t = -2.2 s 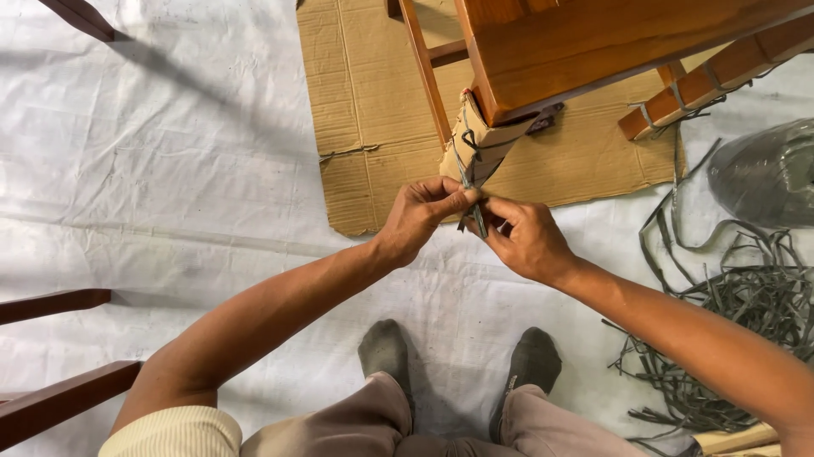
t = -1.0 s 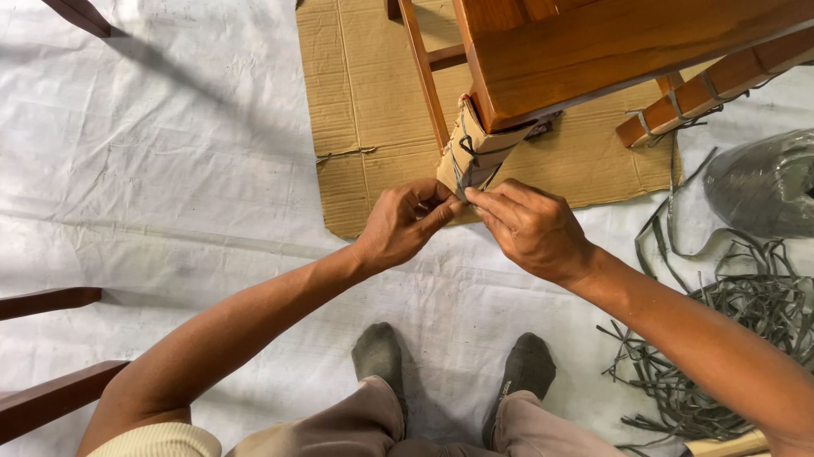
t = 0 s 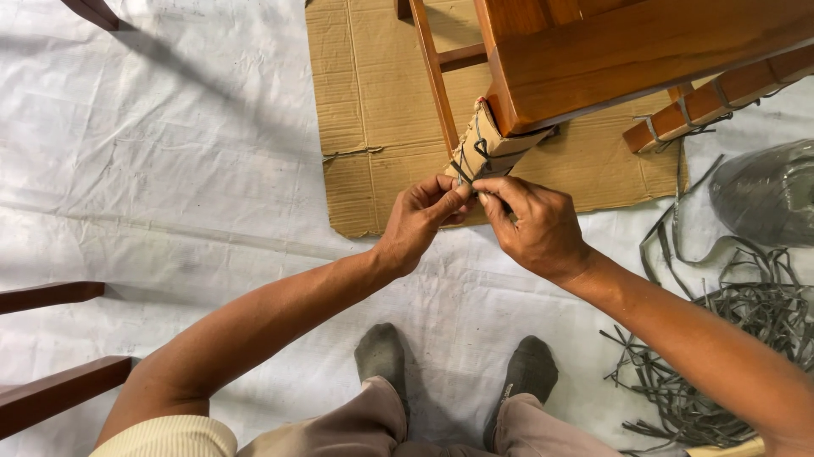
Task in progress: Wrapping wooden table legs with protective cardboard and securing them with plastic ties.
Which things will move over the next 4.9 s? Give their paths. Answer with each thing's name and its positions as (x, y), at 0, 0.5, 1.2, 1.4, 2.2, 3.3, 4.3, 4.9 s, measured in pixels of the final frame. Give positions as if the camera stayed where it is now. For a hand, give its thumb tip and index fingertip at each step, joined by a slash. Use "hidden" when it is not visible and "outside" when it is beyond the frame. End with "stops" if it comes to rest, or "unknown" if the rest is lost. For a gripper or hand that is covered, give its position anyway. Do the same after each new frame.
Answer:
left hand: (469, 187)/(467, 196) (469, 208)/(464, 196) (446, 185)/(442, 182) (440, 180)/(434, 176) (443, 187)/(454, 193) (439, 193)/(462, 182) (452, 189)/(460, 196) (468, 184)/(464, 191)
right hand: (487, 193)/(482, 189) (483, 206)/(475, 203) (497, 192)/(499, 187) (508, 186)/(509, 186) (498, 205)/(486, 205) (507, 209)/(492, 192) (479, 196)/(468, 186) (479, 197)/(474, 187)

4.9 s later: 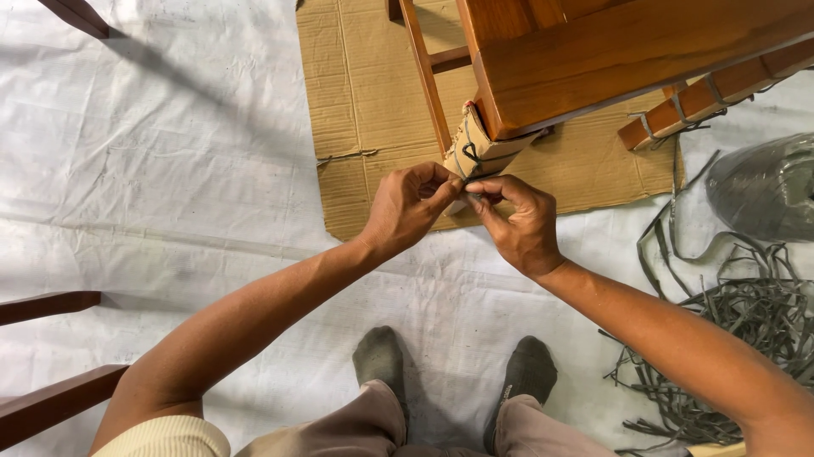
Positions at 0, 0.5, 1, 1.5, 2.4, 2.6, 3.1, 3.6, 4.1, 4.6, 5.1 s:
left hand: (461, 184)/(458, 191) (459, 185)/(461, 191) (460, 186)/(462, 195) (455, 190)/(454, 194) (451, 192)/(455, 185) (451, 191)/(455, 185) (454, 186)/(454, 182) (457, 176)/(454, 172) (456, 186)/(463, 181) (458, 226)/(456, 217) (497, 268)/(496, 262)
right hand: (473, 197)/(468, 187) (473, 187)/(485, 186) (471, 192)/(469, 184) (471, 199)/(465, 187) (467, 196)/(467, 186) (465, 196)/(466, 186) (464, 195)/(469, 190) (469, 205)/(474, 203) (459, 213)/(460, 211) (489, 238)/(490, 229) (535, 283)/(530, 277)

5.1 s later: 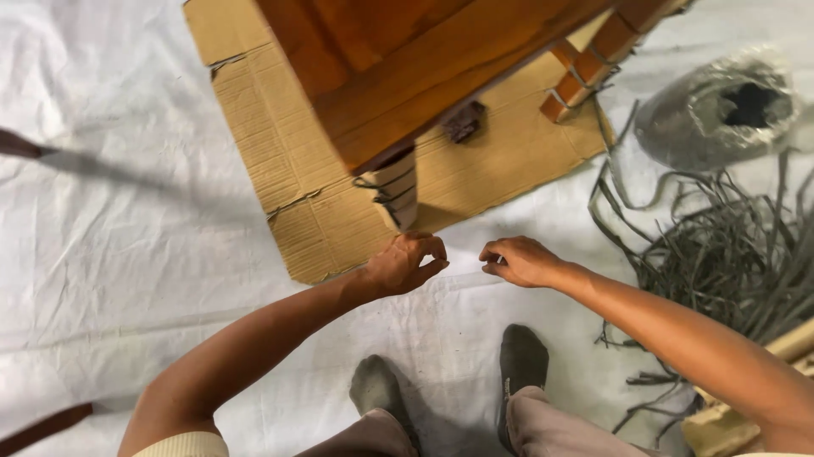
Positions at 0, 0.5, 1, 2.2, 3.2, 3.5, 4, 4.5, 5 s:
dark gray plastic tie: hidden hidden hidden (565, 243) (432, 237) (466, 180) (446, 168) (388, 178) (378, 215)
left hand: (441, 265)/(439, 260) (542, 278)/(541, 276) (585, 298)/(581, 295) (559, 259)/(593, 237) (395, 255)/(399, 250) (354, 200)/(356, 194) (370, 157)/(373, 143) (345, 197)/(347, 196) (381, 225)/(381, 233)
right hand: (489, 268)/(485, 263) (597, 302)/(596, 297) (696, 321)/(698, 312) (578, 267)/(568, 261) (458, 241)/(460, 241) (467, 184)/(468, 182) (437, 157)/(436, 156) (424, 164)/(433, 173) (433, 219)/(430, 221)

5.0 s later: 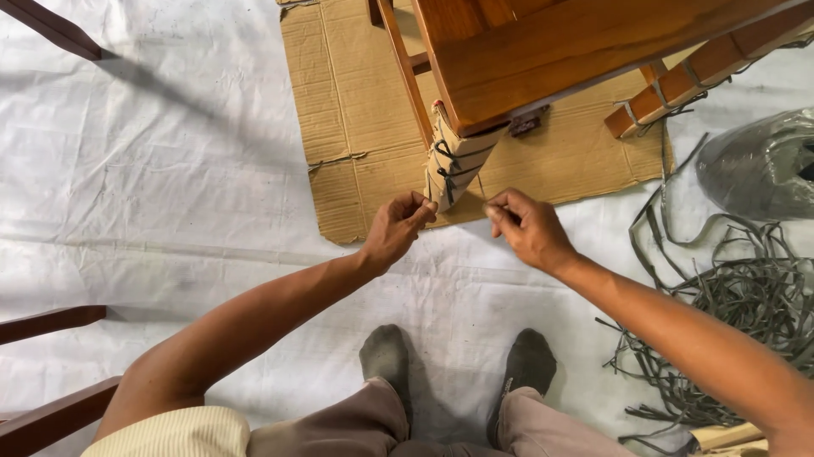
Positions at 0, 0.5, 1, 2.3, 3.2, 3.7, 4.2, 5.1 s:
dark gray plastic tie: (435, 194) (456, 222) (450, 230) (447, 231) (453, 230) (445, 230) (444, 215) (444, 206)
left hand: (436, 206)/(432, 214) (458, 218)/(452, 224) (458, 221)/(452, 225) (458, 229)/(453, 227) (447, 255)/(449, 248) (431, 258)/(436, 248) (434, 200)/(439, 209) (447, 215)/(442, 211)
right hand: (490, 211)/(486, 212) (458, 238)/(464, 246) (451, 247)/(457, 262) (453, 217)/(455, 210) (456, 228)/(454, 224) (460, 221)/(453, 216) (454, 218)/(454, 216) (455, 211)/(453, 212)

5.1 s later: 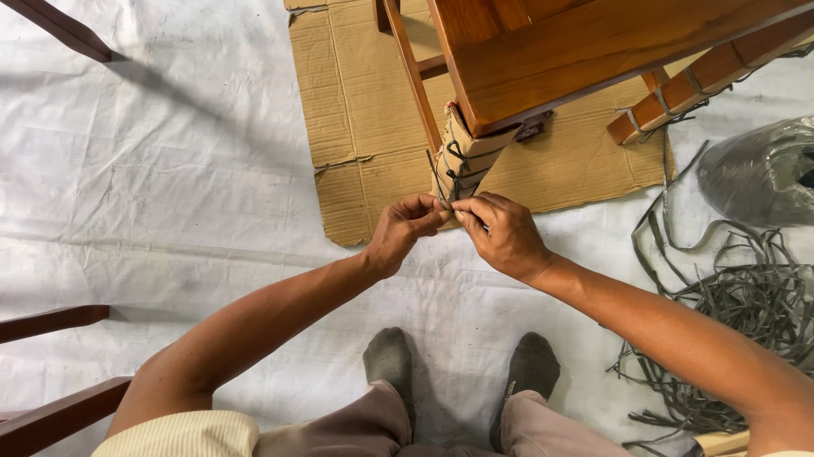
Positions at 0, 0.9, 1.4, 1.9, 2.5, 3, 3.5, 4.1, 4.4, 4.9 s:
left hand: (451, 214)/(446, 210) (444, 216)/(438, 217) (424, 207)/(423, 210) (421, 194)/(440, 187) (421, 194)/(443, 187) (443, 228)/(448, 223) (441, 193)/(440, 201) (448, 193)/(449, 202) stops
right hand: (459, 210)/(457, 210) (474, 204)/(474, 200) (478, 198)/(484, 197) (486, 200)/(482, 199) (479, 215)/(465, 201) (459, 217)/(447, 201) (454, 213)/(455, 207) (454, 207)/(458, 204) (456, 207)/(459, 204) (457, 210)/(452, 205)

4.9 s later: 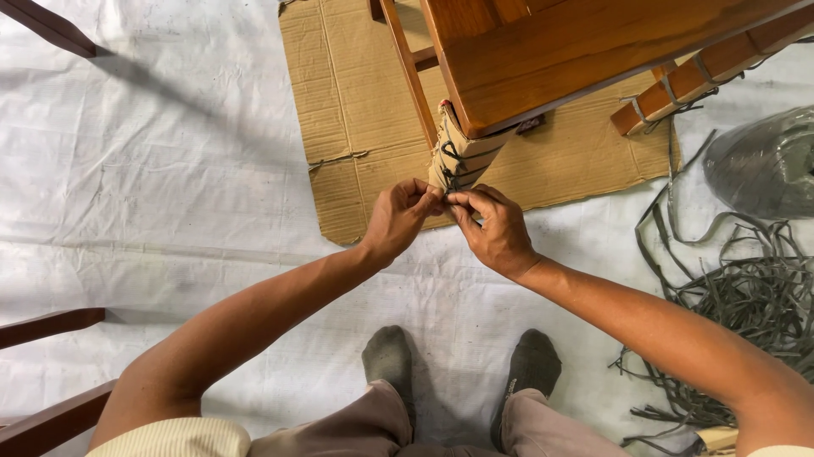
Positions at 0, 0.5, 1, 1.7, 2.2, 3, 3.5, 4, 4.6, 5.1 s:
dark gray plastic tie: (445, 196) (446, 196) (450, 192) (452, 186) (453, 187) (474, 206) stops
dark gray plastic tie: hidden hidden hidden hidden hidden hidden hidden (682, 365) (674, 300) (601, 244)
left hand: (443, 189)/(443, 197) (442, 207)/(443, 199) (430, 197)/(429, 197) (444, 196)/(438, 200) (448, 204)/(442, 205) (522, 239)/(512, 242) (592, 288)/(583, 290) (606, 303)/(592, 302) (649, 284)/(657, 262) (578, 244)/(570, 251)
right hand: (453, 205)/(449, 200) (450, 209)/(447, 201) (464, 203)/(465, 199) (460, 184)/(460, 194) (469, 180)/(463, 185) (583, 236)/(576, 229) (655, 342)/(652, 334) (687, 365)/(683, 356) (678, 305)/(681, 293) (629, 247)/(628, 237)

